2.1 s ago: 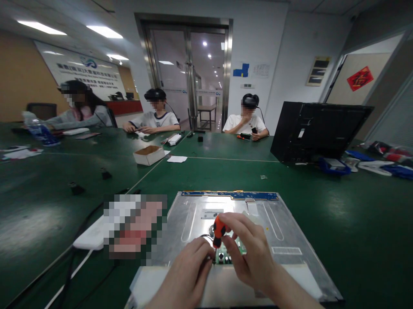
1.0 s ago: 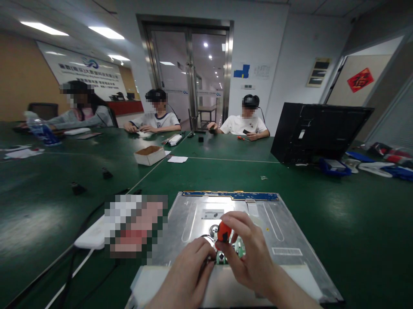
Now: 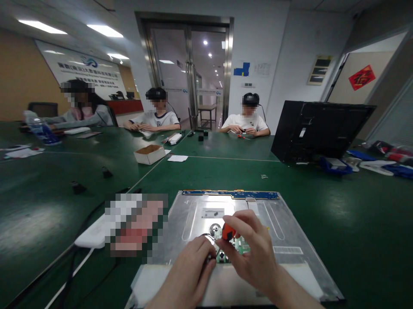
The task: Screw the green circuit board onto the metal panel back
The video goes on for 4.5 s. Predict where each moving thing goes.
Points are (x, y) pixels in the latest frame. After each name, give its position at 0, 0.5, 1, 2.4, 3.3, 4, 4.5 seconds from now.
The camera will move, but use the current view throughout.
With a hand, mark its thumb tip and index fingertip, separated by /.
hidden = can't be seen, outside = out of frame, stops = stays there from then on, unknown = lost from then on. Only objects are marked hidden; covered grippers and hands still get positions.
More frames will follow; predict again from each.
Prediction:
right hand: (223, 240)/(223, 221) (223, 243)/(228, 219) (227, 243)/(222, 215) (227, 242)/(226, 213) (236, 240)/(236, 212) (225, 242)/(228, 220) (235, 238)/(239, 216)

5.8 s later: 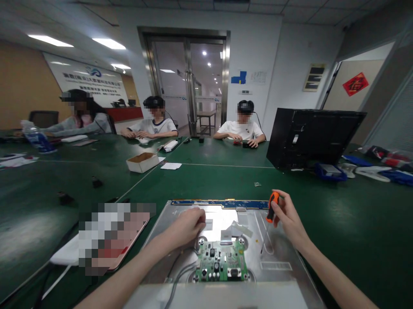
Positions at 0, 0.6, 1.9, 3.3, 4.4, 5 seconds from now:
orange and black screwdriver: (270, 218) (267, 219) (259, 209) (252, 216) stops
left hand: (202, 224)/(202, 227) (232, 236)/(233, 237) (241, 243)/(244, 243) (242, 243)/(244, 244) (238, 244)/(241, 244) (238, 243)/(244, 243)
right hand: (272, 200)/(271, 192) (269, 204)/(269, 194) (262, 197)/(264, 185) (252, 213)/(257, 194) (248, 216)/(254, 198) (247, 219)/(253, 199)

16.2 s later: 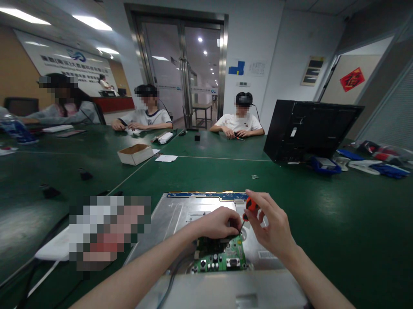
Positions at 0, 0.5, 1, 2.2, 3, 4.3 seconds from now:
right hand: (251, 211)/(246, 193) (250, 212)/(248, 191) (250, 212)/(249, 190) (249, 212)/(249, 192) (251, 212)/(250, 194) (238, 204)/(248, 202)

